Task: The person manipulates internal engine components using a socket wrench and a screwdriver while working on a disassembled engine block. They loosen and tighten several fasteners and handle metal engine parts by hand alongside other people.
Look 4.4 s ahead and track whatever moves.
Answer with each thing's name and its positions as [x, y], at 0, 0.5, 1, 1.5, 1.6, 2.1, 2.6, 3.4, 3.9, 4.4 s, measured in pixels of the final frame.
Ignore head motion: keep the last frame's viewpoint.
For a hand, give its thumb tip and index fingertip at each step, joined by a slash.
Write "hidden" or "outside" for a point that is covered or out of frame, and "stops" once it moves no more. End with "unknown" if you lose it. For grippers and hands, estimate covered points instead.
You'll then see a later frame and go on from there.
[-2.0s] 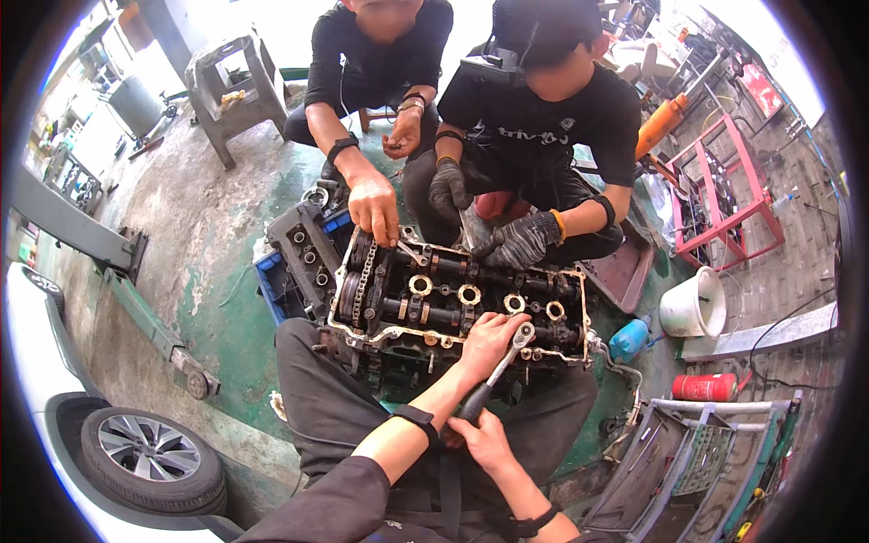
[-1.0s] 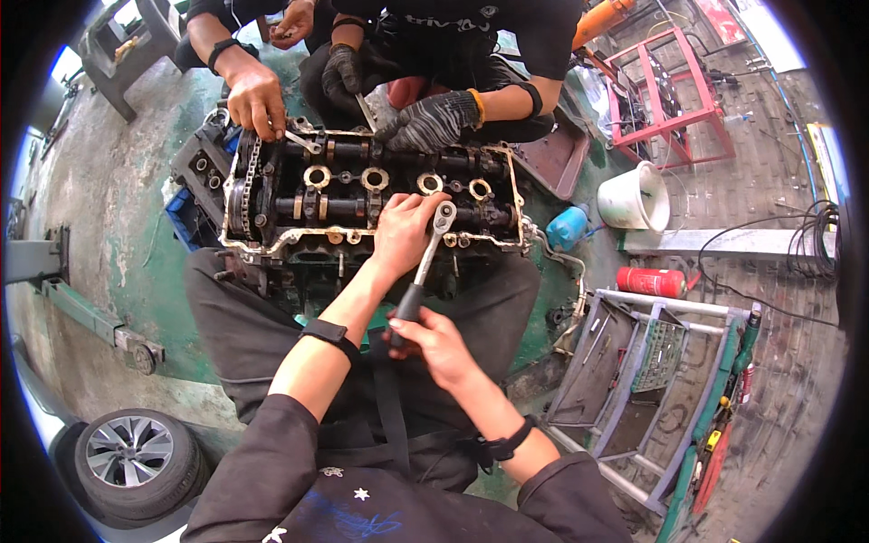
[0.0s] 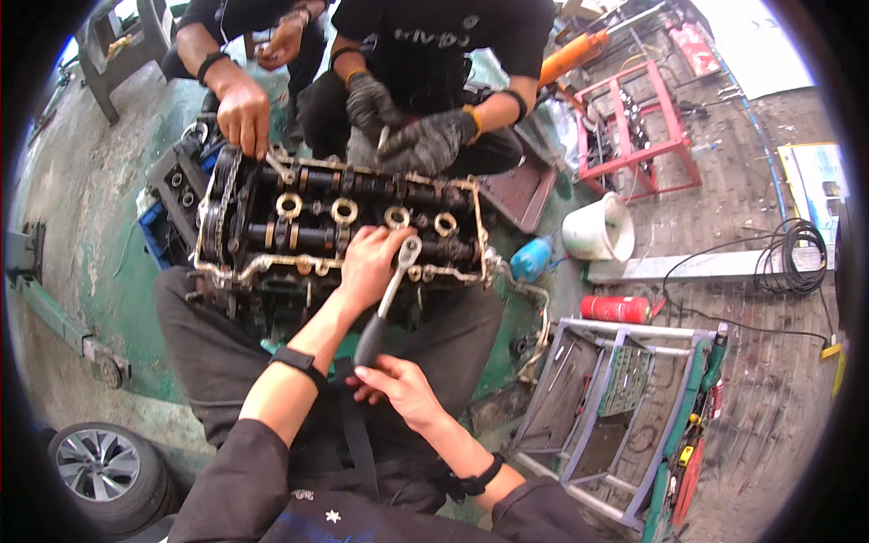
ratchet socket wrench with black grip: [386, 303] [443, 300] [400, 306] [426, 300] [402, 300] [427, 307] [389, 302] [407, 302] [428, 302] [380, 296]
left hand: [400, 252]/[408, 226] [408, 253]/[415, 230] [407, 253]/[410, 229] [409, 251]/[414, 229] [409, 251]/[412, 228] [410, 254]/[414, 231] [422, 252]/[417, 229] [411, 256]/[415, 231] [407, 254]/[412, 231] [420, 256]/[410, 231]
right hand: [360, 369]/[353, 368] [461, 336]/[451, 340] [385, 365]/[379, 372] [425, 352]/[421, 359] [385, 362]/[382, 371] [427, 366]/[422, 369] [354, 352]/[353, 363] [378, 360]/[386, 365] [433, 357]/[440, 339] [343, 349]/[366, 334]

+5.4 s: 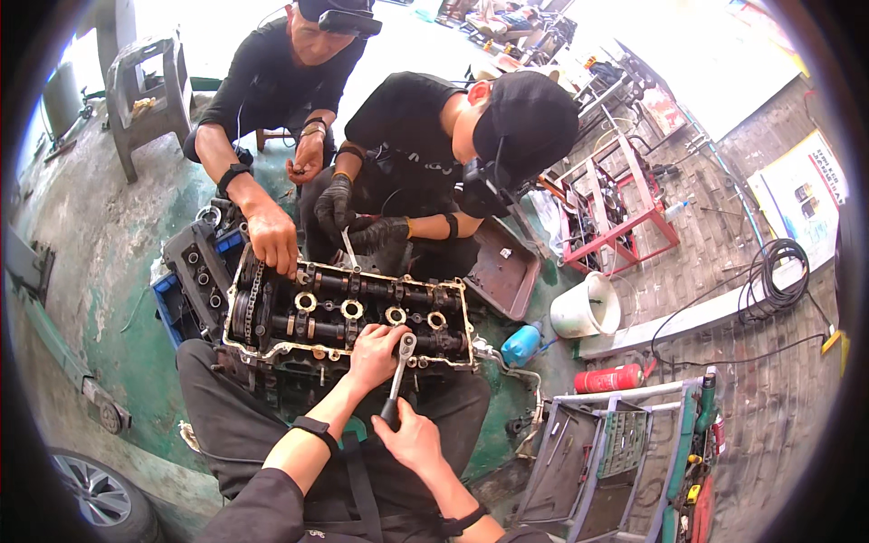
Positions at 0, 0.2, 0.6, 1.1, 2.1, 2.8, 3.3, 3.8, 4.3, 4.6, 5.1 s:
ratchet socket wrench with black grip: [396, 381] [419, 381] [411, 383] [415, 382] [431, 380] [412, 382] [395, 384] [383, 387] [414, 376] [451, 364] [403, 382]
right hand: [379, 414]/[397, 402] [418, 410]/[431, 394] [399, 416]/[416, 418] [414, 419]/[426, 406] [445, 419]/[444, 405] [399, 431]/[405, 413] [365, 433]/[380, 426] [433, 417]/[434, 405] [397, 415]/[399, 409] [451, 396]/[455, 393] [376, 430]/[382, 413]

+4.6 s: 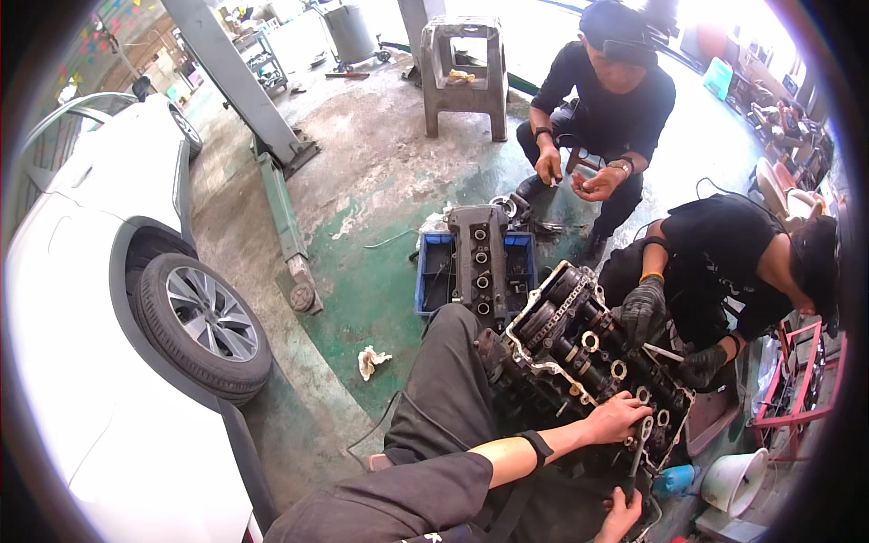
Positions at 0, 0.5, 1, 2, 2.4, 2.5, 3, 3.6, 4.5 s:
ratchet socket wrench with black grip: [637, 460] [603, 451] [630, 461] [612, 452] [625, 456] [641, 453] [617, 452] [635, 456] [613, 454]
right hand: [616, 486]/[619, 485] [552, 474]/[567, 465] [615, 488]/[627, 478] [579, 477]/[589, 492] [605, 487]/[620, 484] [632, 482]/[647, 474] [584, 479]/[596, 488] [621, 487]/[638, 481] [577, 486]/[603, 476]

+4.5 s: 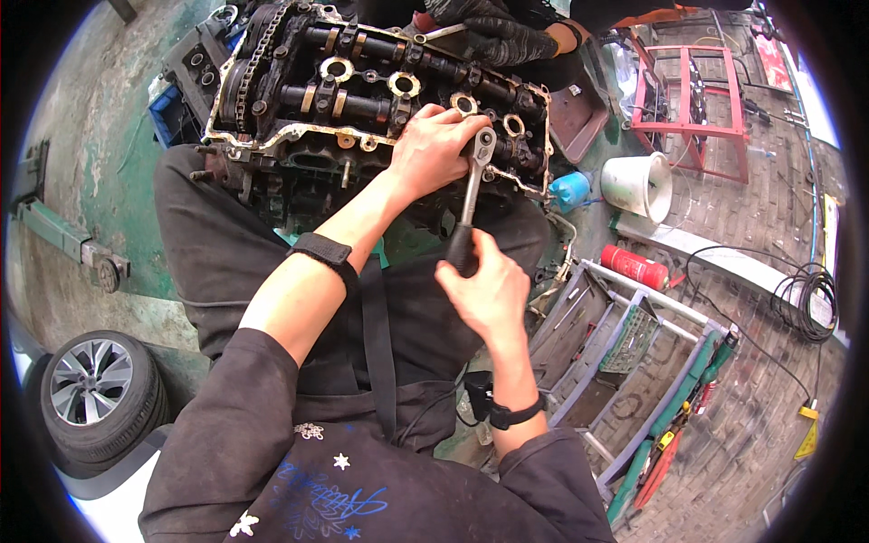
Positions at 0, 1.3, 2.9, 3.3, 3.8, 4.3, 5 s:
ratchet socket wrench with black grip: [471, 197] [485, 187] [519, 158] [461, 176] [482, 164] [441, 171] [434, 172]
left hand: [472, 145]/[488, 119] [480, 151]/[484, 147] [422, 131]/[426, 105] [447, 121]/[465, 89] [445, 124]/[459, 98] [455, 122]/[480, 108] [448, 113]/[457, 104]
right hand: [447, 260]/[475, 231] [464, 173]/[485, 173] [472, 131]/[479, 106] [453, 117]/[471, 109] [460, 125]/[475, 105] [418, 192]/[438, 173] [405, 205]/[410, 211]

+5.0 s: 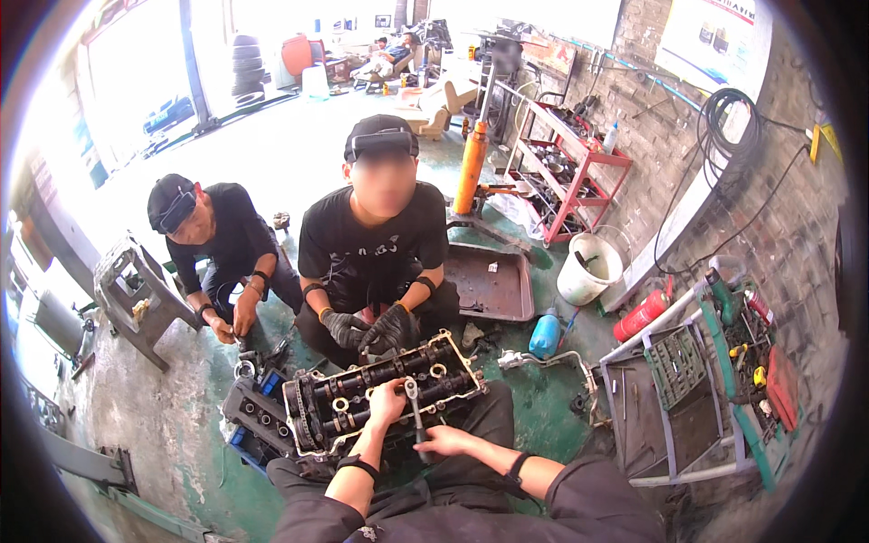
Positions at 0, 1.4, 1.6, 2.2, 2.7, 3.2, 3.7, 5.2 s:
ratchet socket wrench with black grip: [418, 419] [437, 395] [436, 395] [410, 419] [437, 398] [423, 417] [441, 398] [446, 401]
right hand: [414, 444]/[422, 445] [464, 407]/[466, 398] [463, 408]/[464, 397] [402, 445]/[408, 445] [455, 415]/[459, 408] [419, 441]/[425, 442] [458, 415]/[463, 406] [466, 421]/[469, 410]

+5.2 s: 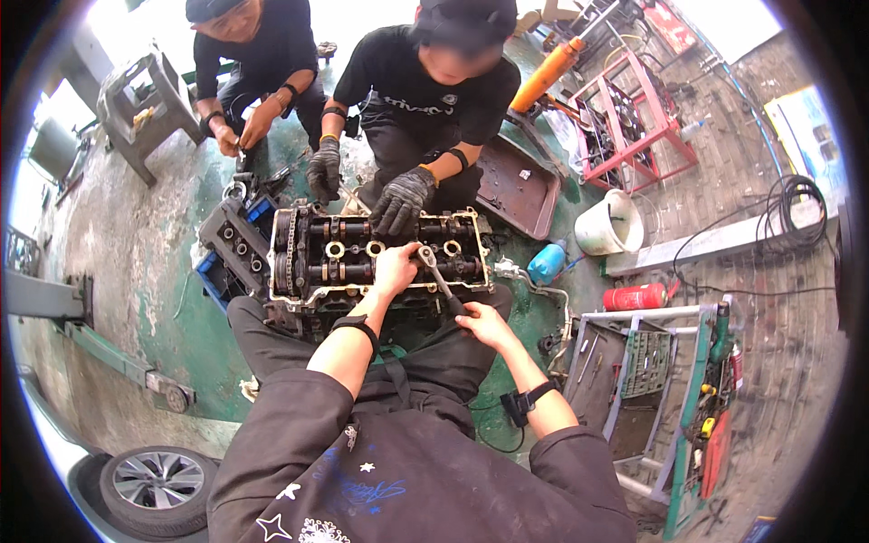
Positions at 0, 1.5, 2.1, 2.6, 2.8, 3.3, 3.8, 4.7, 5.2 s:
ratchet socket wrench with black grip: [443, 285] [409, 292] [450, 276] [409, 291] [410, 292] [445, 274] [411, 291] [425, 288] [426, 288]
right hand: [456, 315]/[461, 303] [393, 324]/[396, 326] [481, 296]/[479, 296] [395, 324]/[395, 330] [398, 323]/[397, 329] [473, 298]/[472, 299] [402, 330]/[403, 334] [431, 324]/[432, 313] [430, 328]/[431, 321]

